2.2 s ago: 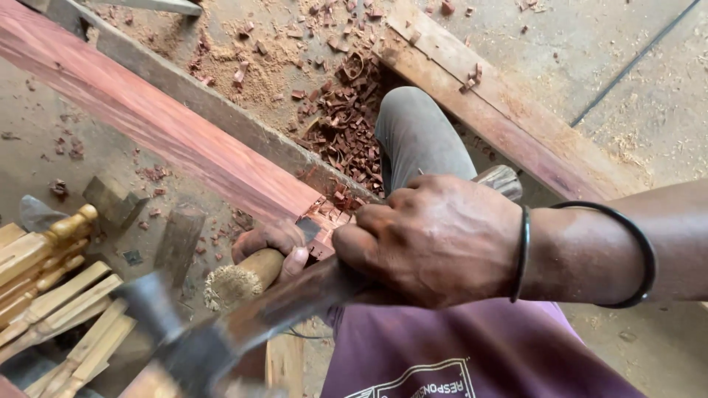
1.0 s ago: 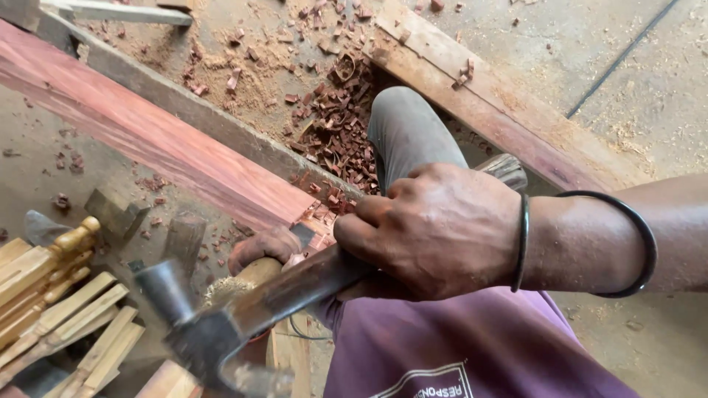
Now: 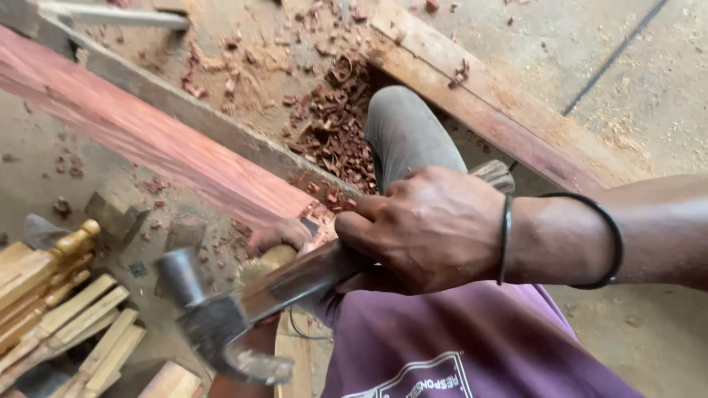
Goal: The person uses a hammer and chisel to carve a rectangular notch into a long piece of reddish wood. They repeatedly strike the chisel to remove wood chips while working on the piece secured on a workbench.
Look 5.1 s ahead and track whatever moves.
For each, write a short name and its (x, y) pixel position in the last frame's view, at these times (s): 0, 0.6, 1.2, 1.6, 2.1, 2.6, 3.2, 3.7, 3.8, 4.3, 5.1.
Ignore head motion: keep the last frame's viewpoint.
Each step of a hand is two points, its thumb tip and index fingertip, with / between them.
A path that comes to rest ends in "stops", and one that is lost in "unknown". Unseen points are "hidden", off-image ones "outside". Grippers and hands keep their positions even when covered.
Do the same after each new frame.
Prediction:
claw hammer with wooden handle: (315, 272) (314, 279) (378, 259) (374, 253) (378, 245) (346, 216) (323, 267) (305, 300) (314, 286) (297, 299) (308, 283)
chisel with wooden handle: (279, 256) (264, 282) (301, 266) (302, 265) (310, 257) (256, 295) (263, 283) (270, 275) (269, 280) (234, 306) (267, 286)
left hand: (307, 256)/(305, 249) (299, 294)/(293, 279) (318, 280)/(323, 266) (317, 275)/(329, 262) (308, 275)/(323, 253) (295, 272)/(273, 246) (305, 287)/(298, 273) (312, 258)/(299, 267) (312, 262)/(299, 271) (274, 295)/(260, 302) (307, 277)/(294, 278)
right hand: (377, 263)/(371, 232) (369, 301)/(396, 229) (424, 281)/(429, 233) (409, 275)/(427, 230) (407, 267)/(413, 225) (384, 252)/(393, 185) (371, 287)/(393, 219) (363, 317)/(380, 243) (365, 305)/(389, 237) (364, 310)/(380, 236) (363, 302)/(389, 233)

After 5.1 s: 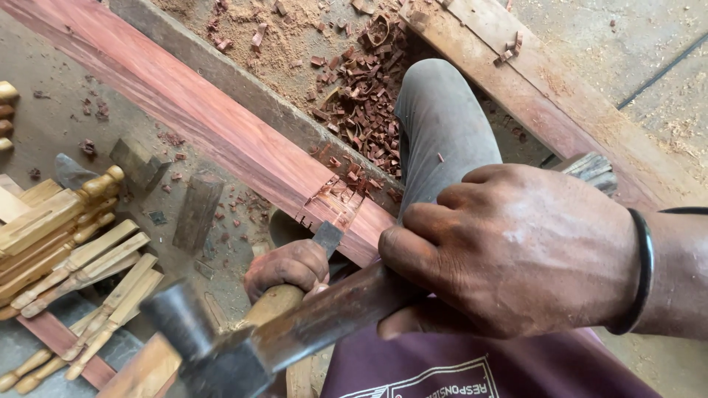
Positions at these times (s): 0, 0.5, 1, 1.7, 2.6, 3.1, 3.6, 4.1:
claw hammer with wooden handle: (337, 312) (344, 295) (334, 329) (351, 301) (354, 345) (363, 286) (356, 299) (355, 288)
chisel with wooden handle: (284, 294) (285, 291) (290, 290) (290, 286) (290, 285) (299, 273) (293, 280) (301, 275)
left hand: (327, 285)/(312, 285) (321, 296)/(314, 285) (332, 274)/(321, 283) (332, 273)/(319, 280) (329, 271)/(316, 277) (331, 266)/(320, 266) (333, 266)/(319, 274) (332, 267)/(321, 265)
right hand: (400, 340)/(430, 259) (400, 320)/(418, 249) (407, 349)/(421, 263) (420, 318)/(432, 252) (400, 364)/(412, 272) (409, 310)/(429, 246) (402, 342)/(421, 256) (403, 311)/(426, 243)

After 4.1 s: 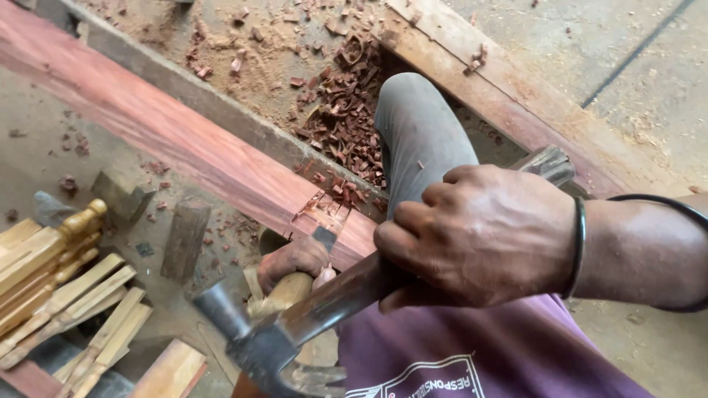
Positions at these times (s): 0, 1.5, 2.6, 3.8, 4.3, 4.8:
claw hammer with wooden handle: (348, 290) (325, 301) (336, 303) (338, 291) (332, 329) (358, 266)
chisel with wooden handle: (297, 282) (278, 287) (286, 286) (290, 274) (292, 273) (299, 267)
left hand: (327, 272)/(316, 271) (313, 289)/(304, 275) (322, 274)/(311, 274) (325, 267)/(314, 267) stops
right hand: (397, 309)/(416, 241) (385, 319)/(406, 240) (391, 289)/(406, 238) (384, 303)/(401, 240) (385, 318)/(395, 253) (384, 285)/(398, 240)

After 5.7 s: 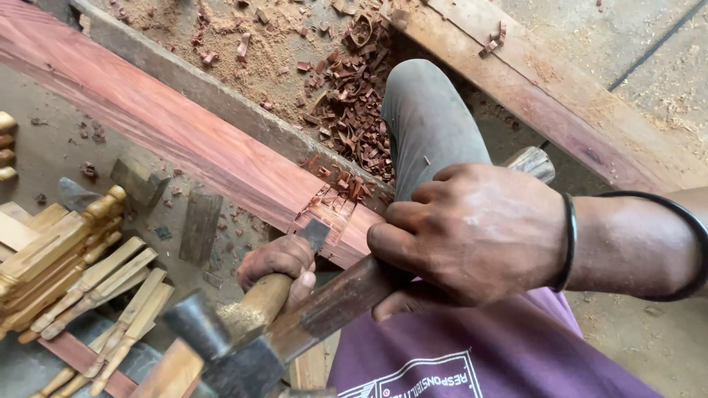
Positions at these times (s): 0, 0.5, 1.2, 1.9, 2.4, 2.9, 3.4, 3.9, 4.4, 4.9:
claw hammer with wooden handle: (337, 304) (347, 287) (460, 190) (453, 190) (465, 162) (482, 126) (462, 181) (327, 297) (319, 326) (330, 310)
chisel with wooden handle: (275, 284) (294, 273) (266, 387) (291, 307) (206, 304) (292, 233) (286, 266) (276, 266) (287, 270) (289, 274)
left hand: (315, 268)/(302, 274) (320, 273)/(319, 269) (283, 368)/(294, 339) (318, 321)/(339, 264) (256, 305)/(242, 292) (333, 243)/(322, 243) (317, 270)/(318, 250) (314, 280)/(304, 277) (328, 255)/(311, 262) (330, 261)/(312, 266)
right hand: (390, 318)/(408, 245) (389, 301)/(403, 237) (463, 215)/(483, 196) (461, 215)/(474, 198) (469, 184)/(493, 176) (484, 153)/(516, 160) (490, 208)/(498, 129) (375, 341)/(388, 248) (394, 316)/(405, 255) (388, 329)/(414, 246)

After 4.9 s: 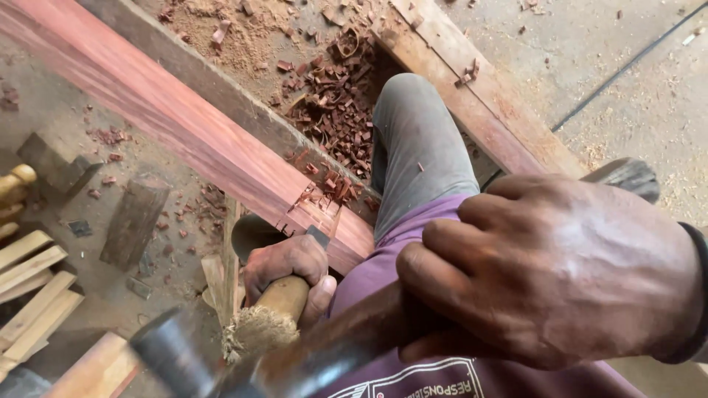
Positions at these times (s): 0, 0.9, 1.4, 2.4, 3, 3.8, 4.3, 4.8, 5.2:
claw hammer with wooden handle: (360, 329) (368, 301) (343, 335) (364, 325) (365, 308) (380, 304) (372, 299) (357, 304) (356, 301)
chisel with wooden handle: (288, 290) (294, 279) (291, 274) (288, 294) (292, 292) (295, 292) (297, 278) (291, 266) (296, 263)
left hand: (333, 278)/(314, 282) (338, 271)/(320, 277) (330, 260)/(317, 266) (329, 280)/(315, 288) (330, 274)/(318, 284) (333, 273)/(320, 282) (335, 270)/(321, 274) (325, 255)/(313, 260) (321, 265)/(314, 252)
right hand: (424, 348)/(447, 265) (411, 322)/(436, 259) (419, 351)/(436, 274) (434, 348)/(447, 264) (424, 323)/(435, 257) (430, 331)/(444, 258) (424, 319)/(434, 251) (411, 320)/(423, 256) (403, 316)/(417, 256)

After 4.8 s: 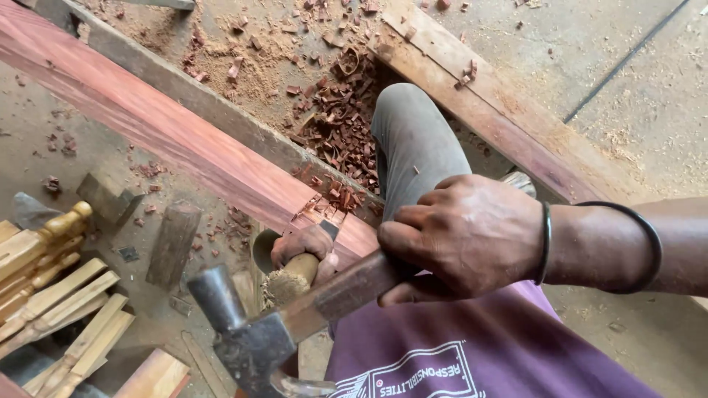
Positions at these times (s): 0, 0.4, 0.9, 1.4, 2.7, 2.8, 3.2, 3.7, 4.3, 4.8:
claw hammer with wooden handle: (345, 291) (347, 289) (421, 170) (477, 151) (486, 131) (477, 129) (368, 247) (376, 266) (406, 269) (397, 275)
chisel with wooden handle: (303, 265) (306, 262) (226, 247) (233, 270) (286, 266) (279, 270) (296, 266) (304, 271) (313, 272) (313, 268)
left hand: (334, 254)/(324, 260) (328, 263)/(323, 252) (243, 235)/(230, 232) (262, 223)/(245, 237) (337, 266)/(311, 263) (333, 266)/(311, 262) (340, 255)/(321, 257) (350, 256)/(328, 262) (353, 258)/(335, 262) (350, 253)/(336, 260)
right hand: (395, 303)/(408, 244) (390, 301)/(404, 245) (435, 212)/(457, 188) (476, 170)/(500, 165) (489, 160)/(515, 148) (478, 158)/(508, 142) (439, 182)/(445, 155) (431, 247)/(431, 198) (424, 243)/(421, 198) (433, 242)/(429, 212)

